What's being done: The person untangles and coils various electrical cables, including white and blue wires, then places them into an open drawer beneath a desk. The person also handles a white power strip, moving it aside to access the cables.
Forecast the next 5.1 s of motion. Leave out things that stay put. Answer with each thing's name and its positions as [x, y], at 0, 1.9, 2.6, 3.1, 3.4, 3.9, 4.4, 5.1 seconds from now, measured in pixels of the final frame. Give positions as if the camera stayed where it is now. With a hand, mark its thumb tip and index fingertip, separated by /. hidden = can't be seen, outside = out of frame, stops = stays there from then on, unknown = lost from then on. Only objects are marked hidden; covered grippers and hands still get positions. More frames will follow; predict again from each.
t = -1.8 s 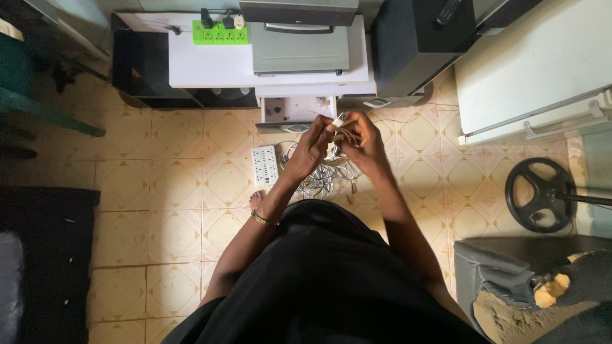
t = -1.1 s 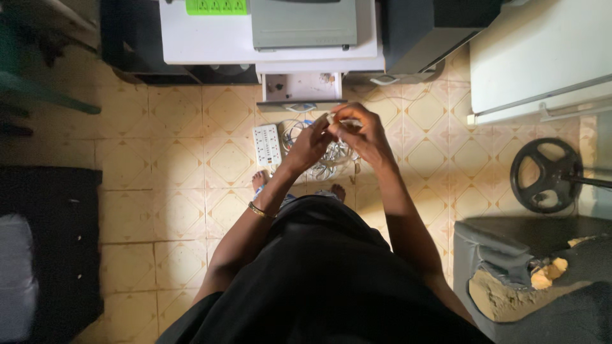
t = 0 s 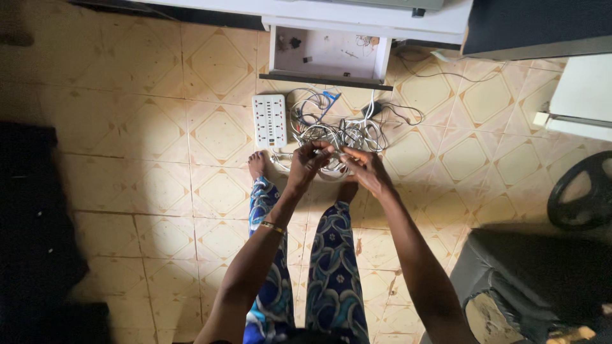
white cable: [300, 107] [300, 107] [310, 107] [320, 128] [339, 159] [390, 152] [371, 171] [443, 83]
left hand: [330, 150]/[328, 143] [310, 139]/[314, 139] [301, 142]/[303, 141] [293, 150]/[293, 149] [309, 165]/[310, 161] [376, 171]/[388, 165] [371, 149]/[364, 132] [432, 142]/[477, 135]

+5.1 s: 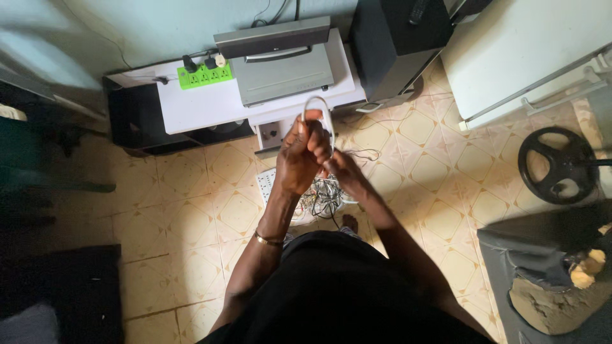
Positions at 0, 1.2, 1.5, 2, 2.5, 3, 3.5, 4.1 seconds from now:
white cable: [320, 107] [336, 150] [331, 135] [304, 146] [331, 152] [330, 138] [307, 124] [329, 153]
left hand: [300, 125]/[318, 114] [329, 161]/[341, 161] [313, 151]/[333, 161] [295, 110]/[305, 107] [337, 158]/[344, 163] [308, 132]/[328, 153] [319, 129]/[326, 128] [316, 151]/[323, 176]
right hand: [324, 155]/[318, 149] [352, 139]/[354, 131] [351, 127]/[347, 121] [330, 172]/[326, 161] [364, 145]/[361, 139] [347, 152]/[340, 149] [335, 174]/[325, 160] [353, 145]/[346, 136]

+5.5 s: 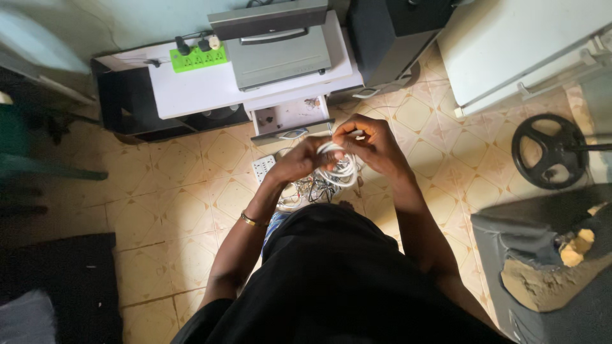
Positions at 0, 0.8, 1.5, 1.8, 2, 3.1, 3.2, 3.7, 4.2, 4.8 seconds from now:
white cable: [338, 163] [340, 139] [334, 133] [333, 136] [336, 137] [343, 139] [344, 140] [338, 139] [334, 136] [332, 128]
left hand: [340, 157]/[342, 156] [330, 123]/[332, 117] [318, 120]/[326, 125] [322, 122]/[326, 129] [327, 123]/[328, 130] [330, 127]/[341, 125] [337, 131]/[341, 125] [324, 122]/[331, 112] [316, 121]/[318, 115] [316, 120]/[322, 114]
right hand: [339, 140]/[338, 134] [354, 136]/[347, 132] [338, 137]/[336, 117] [339, 133]/[340, 124] [347, 128]/[347, 123] [361, 110]/[356, 100] [363, 111]/[360, 102] [348, 142]/[343, 125] [336, 146]/[338, 110] [349, 130]/[353, 102]

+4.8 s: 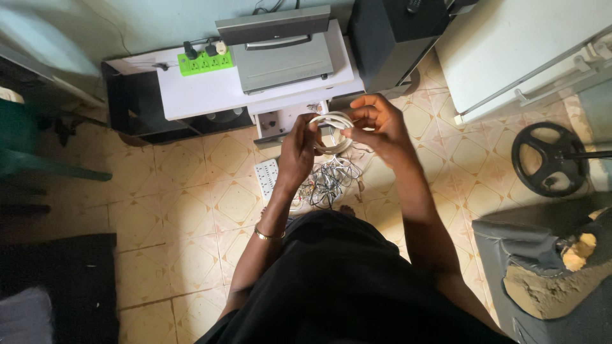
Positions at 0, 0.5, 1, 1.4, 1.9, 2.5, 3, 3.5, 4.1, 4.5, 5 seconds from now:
white cable: [331, 132] [345, 136] [323, 113] [313, 114] [312, 117] [323, 121] [325, 124] [326, 126] [329, 127] [333, 133] [334, 131]
left hand: [315, 123]/[321, 117] [329, 134]/[342, 134] [301, 113]/[315, 114] [289, 115]/[300, 117] [285, 119]/[297, 126] [293, 119]/[306, 141] [298, 122]/[312, 139] [302, 123]/[322, 122] [311, 128]/[327, 124] [311, 127]/[323, 121] [313, 139]/[314, 119]
right hand: [348, 134]/[353, 106] [353, 125]/[343, 114] [342, 141]/[338, 126] [333, 139]/[332, 135] [345, 139]/[343, 134] [345, 124]/[348, 105] [347, 120]/[340, 108] [352, 125]/[344, 112] [335, 137]/[338, 122] [342, 145]/[340, 130] [343, 141]/[352, 109]

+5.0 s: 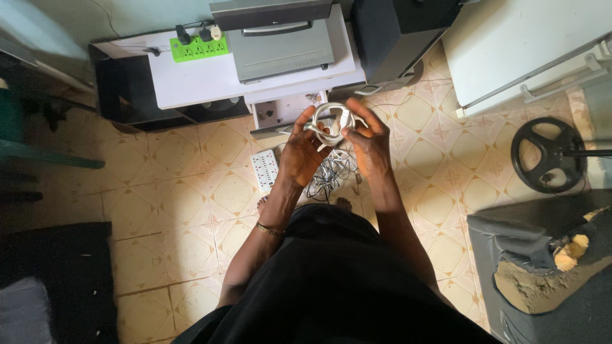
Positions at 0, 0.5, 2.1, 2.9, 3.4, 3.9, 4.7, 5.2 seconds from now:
white cable: [333, 123] [328, 127] [313, 112] hidden hidden hidden hidden hidden
blue cable: hidden hidden [292, 132] [292, 132] [292, 132] [296, 137] [312, 111] [314, 94]
left hand: [311, 131]/[313, 110] [317, 137]/[313, 117] [315, 183]/[311, 185] [306, 176]/[307, 179] [302, 177]/[303, 178] [298, 187]/[299, 186] [296, 158]/[310, 164] [298, 93]/[307, 90]
right hand: [343, 134]/[352, 100] [337, 137]/[342, 115] [318, 111]/[321, 111] unknown

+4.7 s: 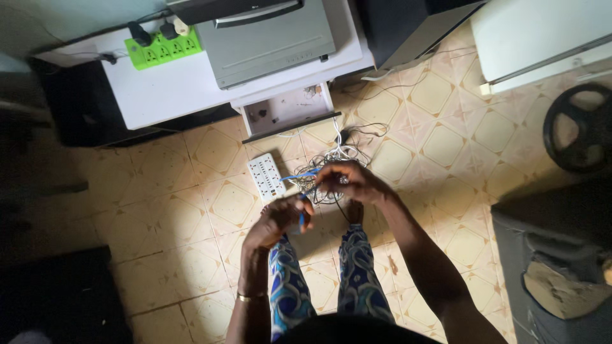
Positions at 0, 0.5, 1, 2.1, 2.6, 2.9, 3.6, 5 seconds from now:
blue cable: [304, 186] [304, 200] [296, 246] outside [291, 323] [279, 291] outside [260, 279]
left hand: [287, 207]/[309, 206] [276, 148]/[292, 142] [288, 150]/[299, 114] [309, 228]/[313, 236] [241, 178]/[253, 211] [228, 185]/[239, 226] [250, 155]/[280, 162] [266, 139]/[288, 134]
right hand: [322, 188]/[319, 183] [328, 175]/[319, 174] [342, 183]/[333, 179] [371, 197]/[364, 184] [374, 188]/[371, 182] [351, 155]/[341, 152] [327, 249]/[321, 233] [332, 230]/[319, 194]

